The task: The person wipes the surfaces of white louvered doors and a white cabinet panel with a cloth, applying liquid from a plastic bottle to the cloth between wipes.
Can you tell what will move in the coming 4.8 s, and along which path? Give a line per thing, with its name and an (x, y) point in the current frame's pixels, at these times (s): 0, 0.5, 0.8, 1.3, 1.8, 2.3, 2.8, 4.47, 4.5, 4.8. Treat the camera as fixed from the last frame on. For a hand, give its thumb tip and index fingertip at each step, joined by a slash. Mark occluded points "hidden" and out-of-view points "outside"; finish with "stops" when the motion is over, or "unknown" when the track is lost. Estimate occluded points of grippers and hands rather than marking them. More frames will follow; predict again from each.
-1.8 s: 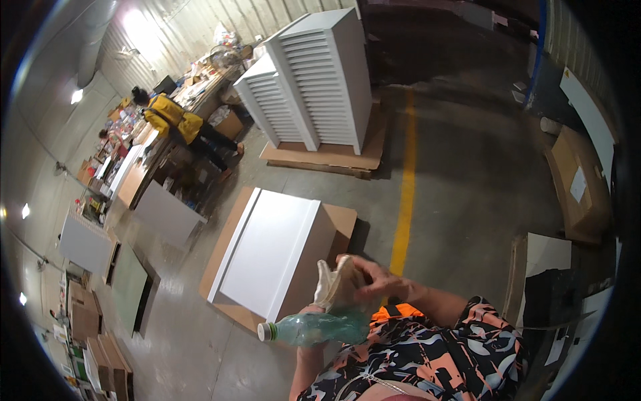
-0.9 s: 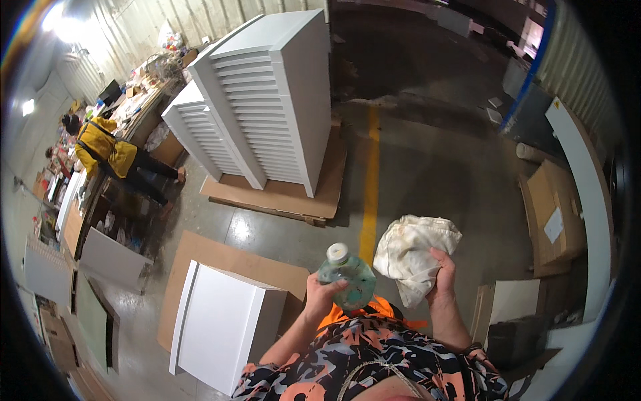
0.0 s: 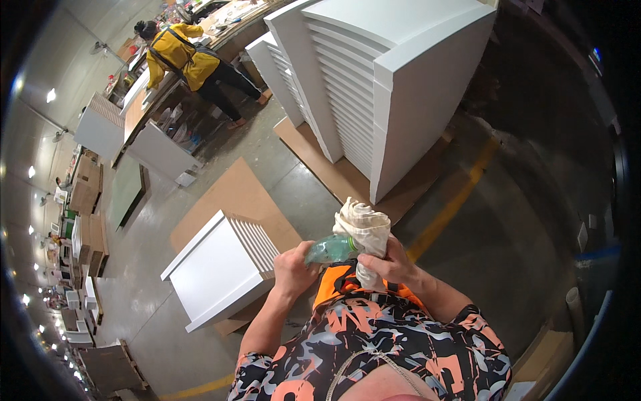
green plastic bottle: (327, 251) (293, 178) (249, 107) (235, 75) (227, 65) (215, 59) (231, 75) (229, 122) stops
off-white cloth: (365, 236) (331, 168) (291, 123) (275, 100) (270, 87) (255, 83) (259, 80) (309, 73) (304, 67) (322, 72)
left hand: (318, 260)/(314, 246) (275, 184)/(278, 172) (247, 109)/(250, 100) (236, 78)/(239, 68) (223, 63)/(226, 57) (214, 58)/(216, 53) (220, 74)/(223, 67) (230, 123)/(225, 117) stops
right hand: (363, 259)/(353, 237) (330, 180)/(322, 168) (288, 129)/(286, 118) (275, 102)/(275, 92) (275, 89)/(274, 79) (261, 83)/(261, 74) (265, 81)/(261, 74) (298, 77)/(299, 70) (294, 73)/(294, 66) (305, 85)/(308, 73)

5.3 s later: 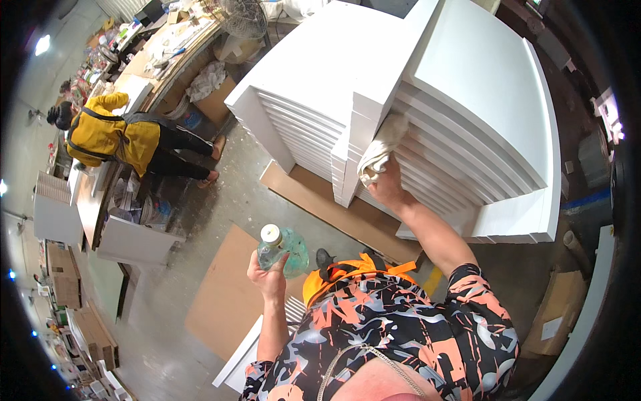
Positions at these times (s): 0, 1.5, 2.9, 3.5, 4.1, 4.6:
green plastic bottle: (282, 251) (260, 254) (230, 185) (265, 188) (276, 171) (267, 169)
off-white cloth: (381, 150) (371, 199) (353, 172) (339, 210) (312, 213) (302, 211)
left hand: (286, 254)/(271, 245) (263, 255)/(252, 245) (232, 187)/(225, 176) (263, 190)/(261, 179) (277, 172)/(285, 164) (267, 173)/(275, 165)
right hand: (357, 172)/(362, 150) (383, 203)/(383, 192) (348, 178)/(349, 164) (350, 215)/(349, 206) (307, 215)/(307, 200) (303, 210)/(301, 197)

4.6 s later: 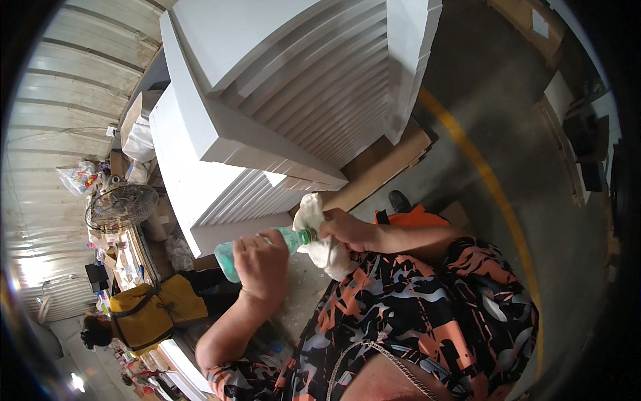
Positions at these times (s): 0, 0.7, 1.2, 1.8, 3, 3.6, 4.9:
green plastic bottle: (262, 251) (293, 283) (296, 278) (310, 270) (337, 206) (324, 193) (330, 237)
off-white cloth: (320, 236) (286, 147) (309, 157) (321, 166) (380, 190) (379, 197) (322, 149)
left hand: (267, 252)/(263, 242) (297, 286)/(284, 277) (299, 281)/(286, 269) (306, 271)/(298, 266) (318, 213)/(330, 194) (312, 196)/(325, 183) (325, 238)/(323, 229)
right hand: (319, 234)/(307, 230) (290, 160)/(285, 169) (310, 167)/(306, 158) (323, 177)/(317, 161) (394, 196)/(377, 177) (390, 195)/(372, 186) (322, 167)/(320, 158)

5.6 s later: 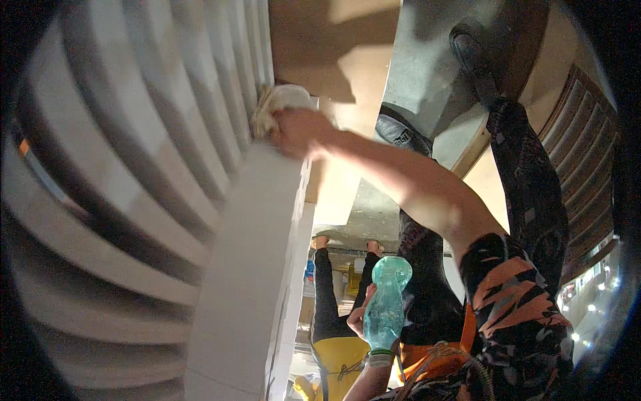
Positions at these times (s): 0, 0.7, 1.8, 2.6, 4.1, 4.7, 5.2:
green plastic bottle: (385, 306) (404, 292) (421, 268) (432, 278) (419, 350) hidden hidden
off-white cloth: (275, 110) (250, 218) (291, 112) (306, 139) hidden hidden hidden
left hand: (372, 307)/(367, 304) (400, 280)/(384, 278) (398, 276)/(399, 265) (430, 270)/(408, 257) (408, 357)/(384, 355) unknown
right hand: (272, 134)/(280, 125) (267, 256)/(244, 216) (271, 135)/(282, 118) (290, 140)/(290, 151) unknown

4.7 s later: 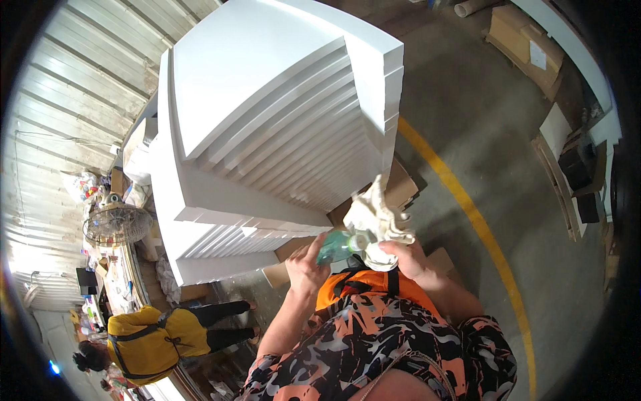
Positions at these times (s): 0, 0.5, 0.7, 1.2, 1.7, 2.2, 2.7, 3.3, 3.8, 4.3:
green plastic bottle: (334, 247) (310, 227) (311, 229) (312, 240) (312, 263) (322, 249) (326, 249) (321, 263) (322, 259) (313, 271)
off-white cloth: (376, 226) (366, 231) (361, 221) (365, 181) (244, 115) (243, 136) (261, 139) (260, 142) (334, 84) (328, 135)
left hand: (322, 257)/(323, 236) (335, 232)/(334, 216) (340, 230)/(335, 224) (311, 246)/(296, 229) (309, 267)/(299, 257) (321, 253)/(308, 241) (323, 253)/(313, 241) (315, 264)/(306, 254) (320, 263)/(306, 252) (314, 278)/(294, 263)
right hand: (384, 244)/(376, 234) (369, 232)/(365, 217) (364, 228)/(356, 220) (387, 166)/(364, 151) (248, 130)/(234, 117) (262, 155)/(249, 143) (252, 153)/(245, 147) (254, 154)/(255, 154) (335, 88)/(337, 71) (322, 155)/(319, 145)

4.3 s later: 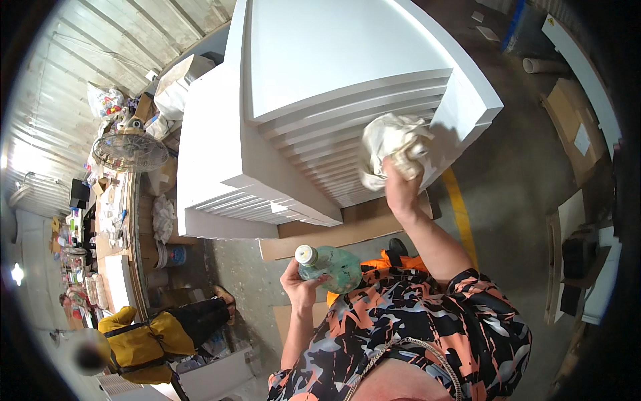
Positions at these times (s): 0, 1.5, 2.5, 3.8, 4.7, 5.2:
green plastic bottle: (329, 269) (310, 260) (307, 279) (307, 274) (328, 264) (295, 250)
off-white cloth: (395, 147) (376, 188) (317, 232) (338, 211) (351, 212) (339, 222)
left hand: (327, 276)/(313, 255) (307, 262)/(288, 246) (305, 290)/(298, 260) (301, 284)/(302, 251) (329, 271)/(312, 251) (285, 266)/(281, 243)
right hand: (382, 164)/(382, 153) (409, 185)/(387, 158) (334, 237)/(314, 218) (336, 198)/(324, 193) (353, 212)/(331, 210) (341, 210)/(330, 205)

